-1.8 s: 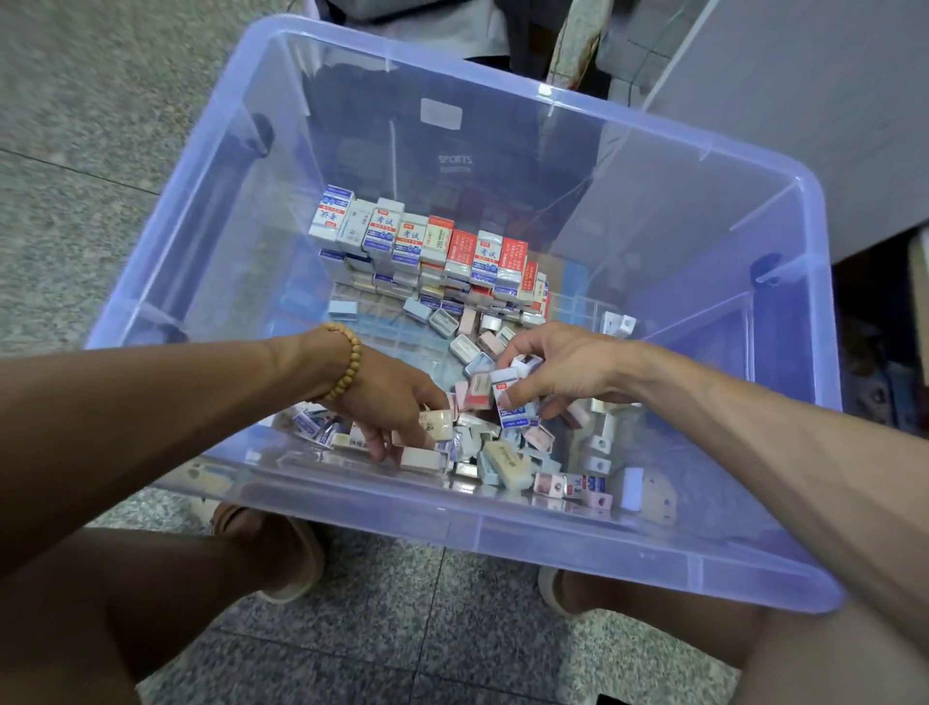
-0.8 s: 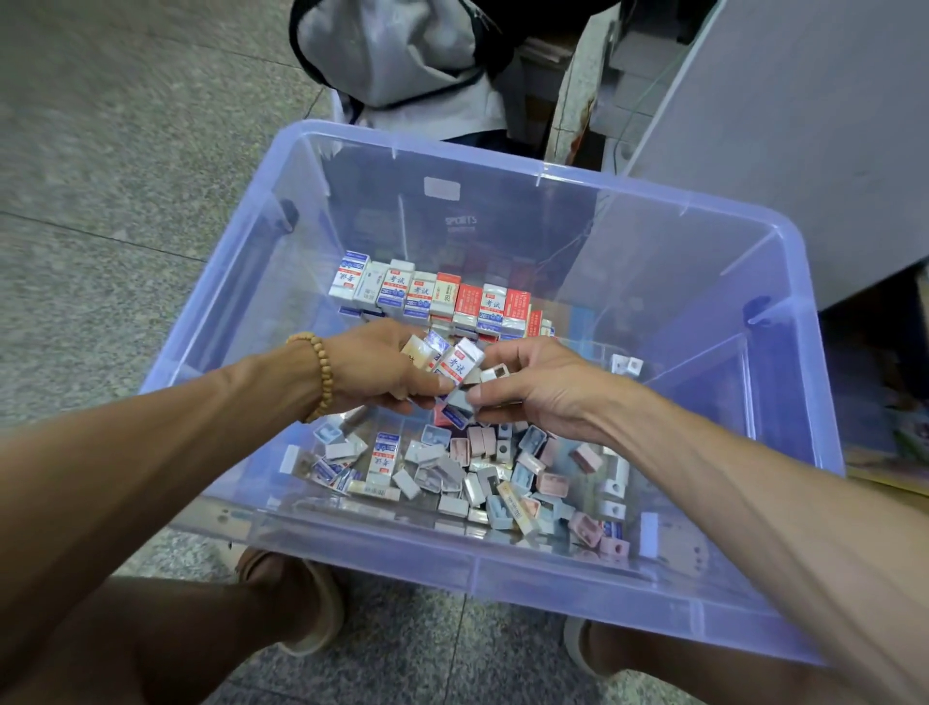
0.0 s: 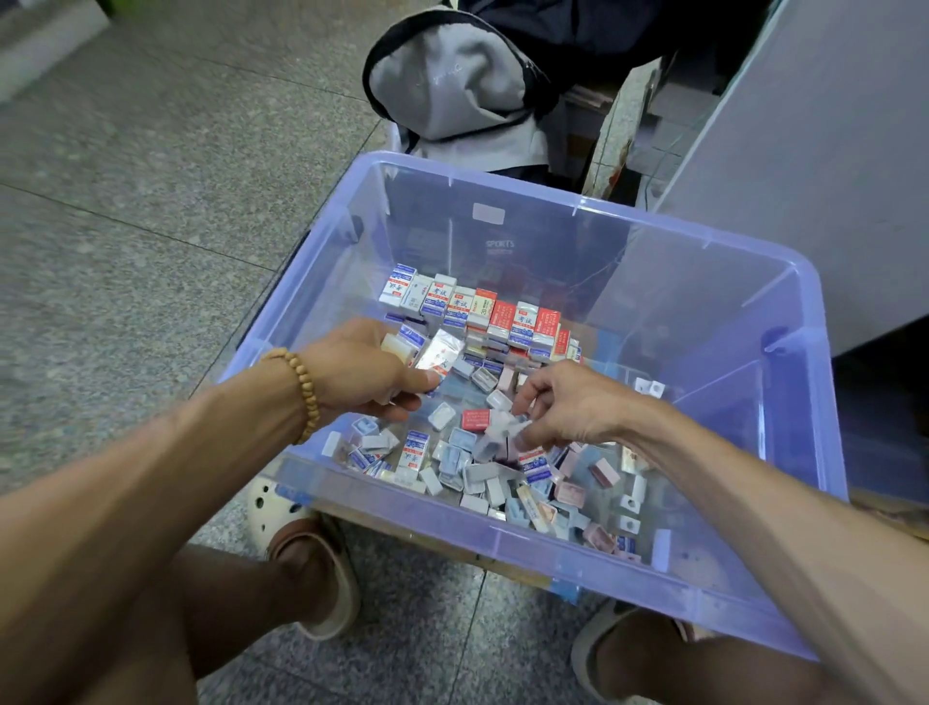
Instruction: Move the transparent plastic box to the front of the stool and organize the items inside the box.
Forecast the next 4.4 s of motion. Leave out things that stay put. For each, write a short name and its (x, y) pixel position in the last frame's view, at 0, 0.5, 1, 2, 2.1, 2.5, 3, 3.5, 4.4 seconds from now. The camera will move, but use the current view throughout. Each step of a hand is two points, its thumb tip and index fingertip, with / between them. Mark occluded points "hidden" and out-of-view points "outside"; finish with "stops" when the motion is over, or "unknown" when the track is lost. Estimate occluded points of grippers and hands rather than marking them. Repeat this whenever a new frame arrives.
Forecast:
blue and white eraser: (440, 353) (417, 340) (446, 326) (481, 308) stops
blue and white eraser: (534, 465) (493, 321) (481, 316) (459, 305) stops
blue and white eraser: (411, 340) (386, 323) (421, 310) (423, 327) (429, 327) (498, 341) (502, 315) stops
beige eraser: (396, 349) (374, 331) (404, 316) (396, 318) (402, 318) (447, 333) (448, 335) (530, 325) (523, 314)
left hand: (437, 384)/(428, 378) (414, 358)/(410, 355) (441, 345)/(439, 336) (430, 345)/(423, 338) (437, 344)/(431, 334) (478, 344)/(472, 347) (454, 336)/(453, 320) (510, 317)/(504, 297) (493, 326)/(492, 310)
right hand: (511, 451)/(514, 419) (496, 304)/(504, 298) (463, 309)/(465, 317) (479, 321)/(482, 314) (478, 313)/(479, 307) (500, 341)/(504, 351) (507, 306)/(514, 325) (535, 316)/(535, 330) (521, 332)/(523, 312)

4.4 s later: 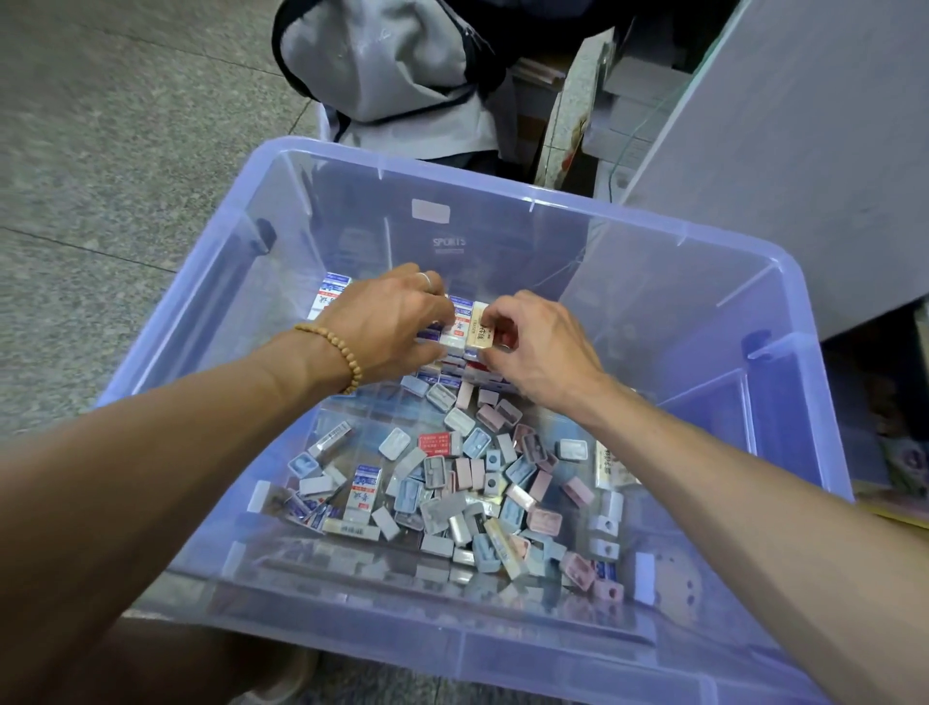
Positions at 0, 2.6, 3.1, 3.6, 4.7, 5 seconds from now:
red eraser: (436, 443) (462, 453) (448, 455) (435, 457) (512, 489) (453, 414)
pair of beige erasers: hidden (565, 556) (561, 570) (526, 467) (565, 353) (533, 303)
beige eraser: (504, 548) (504, 548) (504, 548) (504, 548) (442, 461) (423, 434)
left hand: (446, 342)/(444, 323) (449, 458)/(448, 447) unknown
right hand: (479, 345)/(480, 322) (589, 569)/(583, 550) (579, 589)/(560, 534) (537, 507)/(528, 473) (548, 392)/(554, 376) (503, 342)/(529, 324)

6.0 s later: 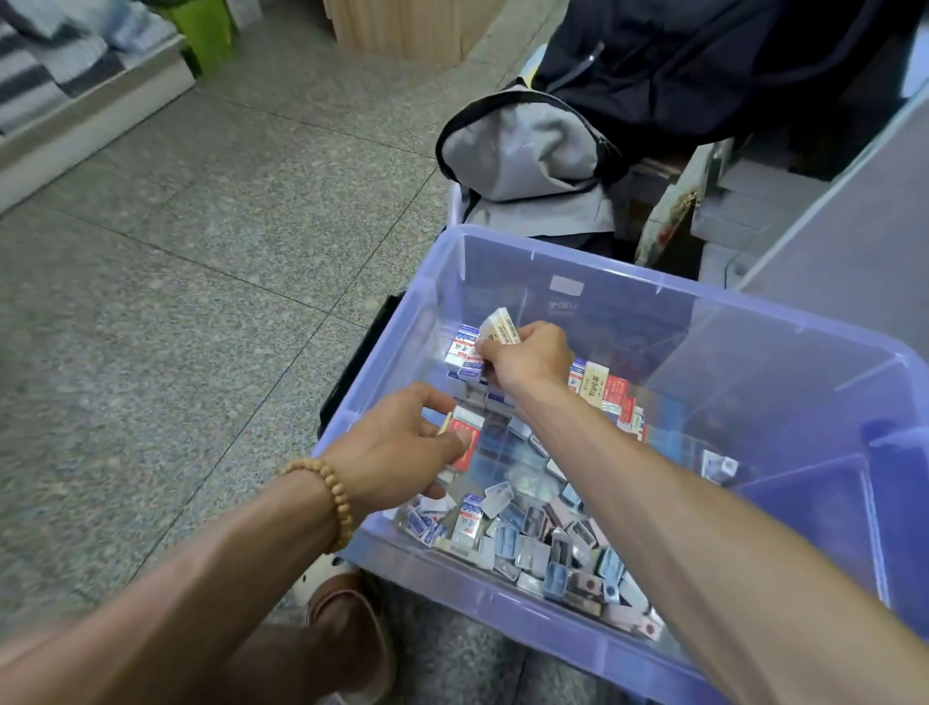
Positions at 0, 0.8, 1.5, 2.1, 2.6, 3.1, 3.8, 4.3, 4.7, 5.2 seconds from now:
red eraser: (462, 439) (470, 430) (469, 432) (468, 428) (507, 433) (527, 367) stops
pair of beige erasers: (499, 330) (501, 344) (502, 347) (484, 345) (494, 348) stops
beige eraser: hidden hidden hidden hidden (490, 415) (482, 405) (568, 379) (550, 361) stops
left hand: (471, 425)/(461, 410) (475, 419)/(467, 401) (475, 420)/(468, 400) (473, 416)/(467, 400) (516, 436)/(503, 403) (484, 396)/(488, 376) (530, 378)/(529, 356) (525, 366)/(536, 350) (517, 379)/(528, 351) (472, 536)/(491, 489)
right hand: (469, 339)/(494, 347) (487, 346)/(501, 359) (505, 364)/(519, 347) (465, 357)/(477, 340) (515, 421)/(516, 420) (546, 361)/(540, 376) (575, 366)/(580, 394) (555, 378)/(558, 365) (548, 381)/(556, 364) (623, 547)/(617, 534)

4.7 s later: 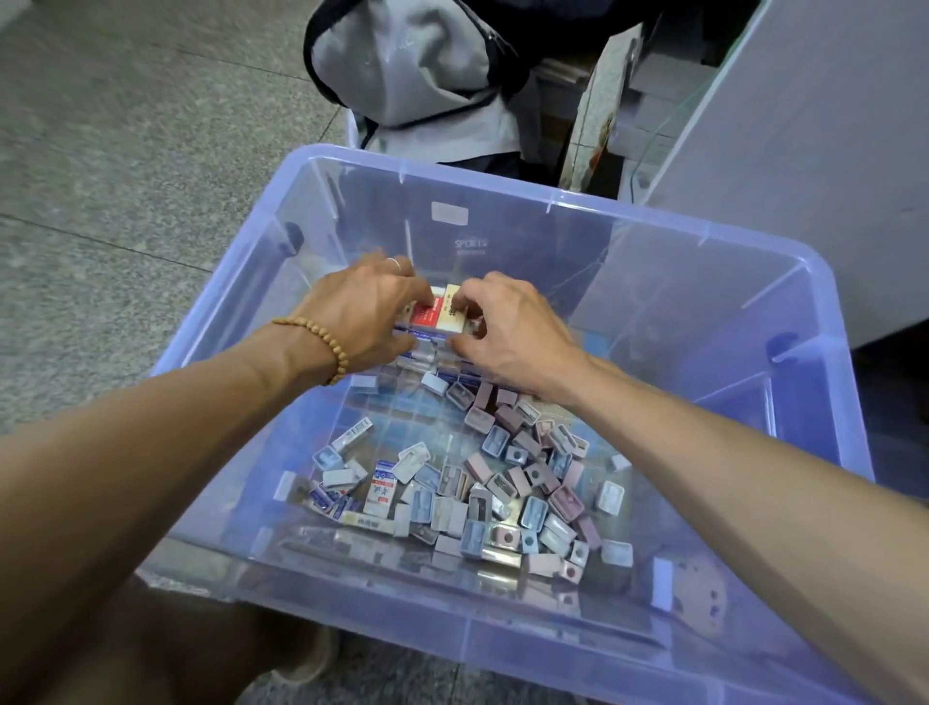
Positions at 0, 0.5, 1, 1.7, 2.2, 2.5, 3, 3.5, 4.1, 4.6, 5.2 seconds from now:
blue and white eraser: (382, 488) (383, 494) (384, 500) (391, 504) (410, 460) (423, 448) (417, 395) (398, 376) (364, 348) (406, 340) (490, 342)
beige eraser: (367, 522) (367, 522) (367, 522) (371, 531) (398, 490) (409, 472) (421, 426) (422, 408) (406, 376) (456, 369) (499, 382)
beige eraser: hidden hidden hidden (488, 567) (486, 568) (496, 555) (520, 466) (531, 387) (471, 321) (484, 324) (484, 324)
pink pencil sharpener: hidden hidden hidden (505, 540) (513, 538) (522, 529) (554, 436) (573, 369) hidden hidden hidden
left hand: (416, 332)/(427, 298) (382, 507)/(406, 454) (369, 504)/(395, 493) (367, 534)/(395, 518) (401, 484)/(425, 483) (401, 468)/(432, 466) (411, 428)/(442, 416) (412, 409)/(450, 387) (406, 380)/(412, 351) (455, 371)/(452, 359) (477, 380)/(481, 376)
right hand: (449, 331)/(458, 311) (539, 499)/(535, 485) (508, 576)/(499, 517) (496, 569)/(490, 536) (493, 575)/(493, 555) (509, 561)/(504, 544) (535, 482)/(531, 468) (533, 397)/(538, 386) (474, 311)/(485, 333) (531, 391)/(553, 421) (496, 376)/(496, 373)

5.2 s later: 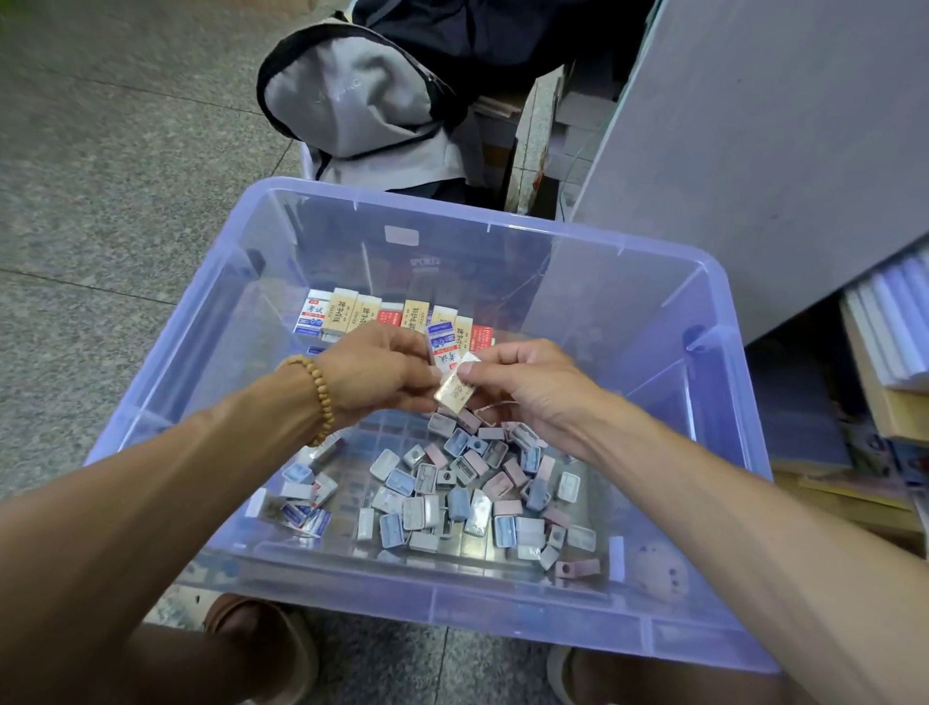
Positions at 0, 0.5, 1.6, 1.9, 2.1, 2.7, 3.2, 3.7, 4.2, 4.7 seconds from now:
blue and white eraser: (444, 345) (474, 344) stops
beige eraser: (457, 384) (466, 356) (481, 339) (470, 339) (471, 340) (462, 332) stops
white eraser and blue sharpener: hidden hidden hidden hidden hidden hidden hidden (392, 496) (402, 455) (334, 454)
left hand: (437, 382)/(440, 378) (420, 337)/(445, 315) (431, 338)/(442, 317) (426, 337)/(436, 314) (417, 339)/(425, 315) (416, 362)/(407, 352) (388, 523)/(404, 476) (384, 531)/(396, 495) (397, 462)/(406, 450) (331, 473)/(342, 454)
right hand: (454, 377)/(454, 375) (468, 348)/(470, 356) (474, 331)/(488, 331) (466, 322)/(484, 316) (462, 365)/(473, 335) (479, 360)/(482, 351) (441, 506)/(440, 479) (438, 540)/(438, 500) (483, 499)/(458, 498) (453, 465)/(441, 454)

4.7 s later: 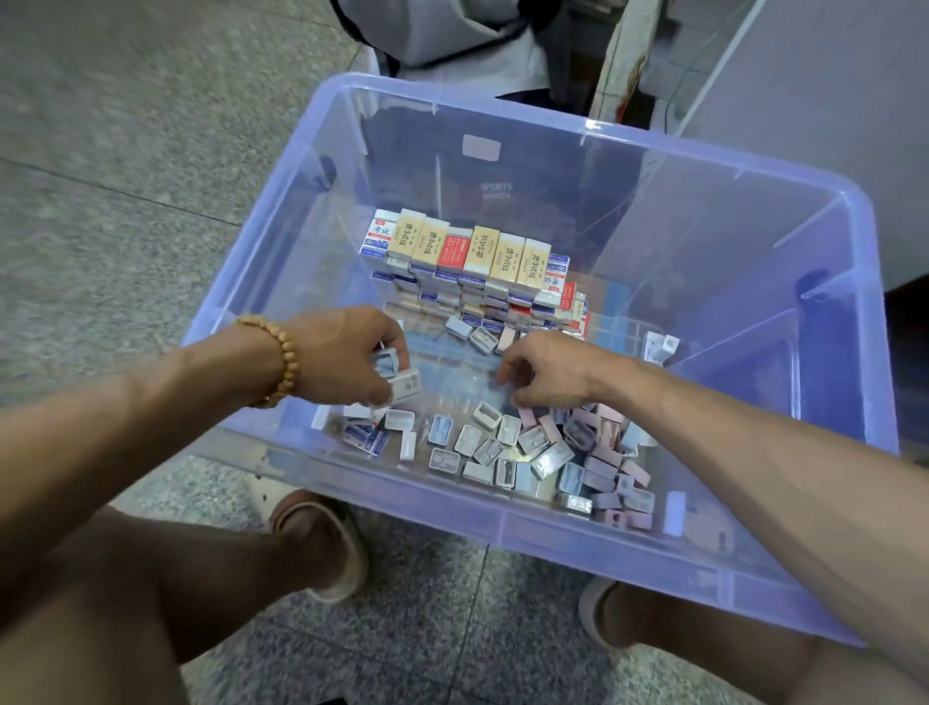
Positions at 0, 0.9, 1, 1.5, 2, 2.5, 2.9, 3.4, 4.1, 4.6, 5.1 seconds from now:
small white eraser: hidden (502, 405) (477, 395) (385, 235) (375, 218) stops
white eraser and blue sharpener: (396, 375) (395, 379) (393, 371) (374, 349) (372, 340) (271, 347) (247, 343) (265, 342) (326, 329) (426, 327) (472, 362)
blue-white and beige eraser bunch: (360, 436) (360, 436) (360, 436) (360, 436) (360, 436) (360, 436) (360, 436) (369, 422) (486, 465) (502, 418) (523, 326)
left hand: (393, 394)/(404, 376) (400, 393)/(404, 374) (396, 385)/(404, 363) (374, 369)/(376, 353) (377, 357)/(377, 341) (288, 371)/(288, 342) (266, 366)/(267, 334) (286, 360)/(284, 332) (346, 349)/(345, 324) (434, 354)/(435, 325) (475, 375)/(468, 356)
right hand: (509, 401)/(498, 390) (490, 440)/(486, 406) (469, 406)/(479, 400) (395, 214)/(395, 243) (434, 270)/(420, 287) (392, 397)/(370, 373) (375, 442)/(335, 398) (396, 448)/(342, 404) (495, 482)/(446, 456) (501, 436)/(487, 398) (510, 326)/(516, 323)

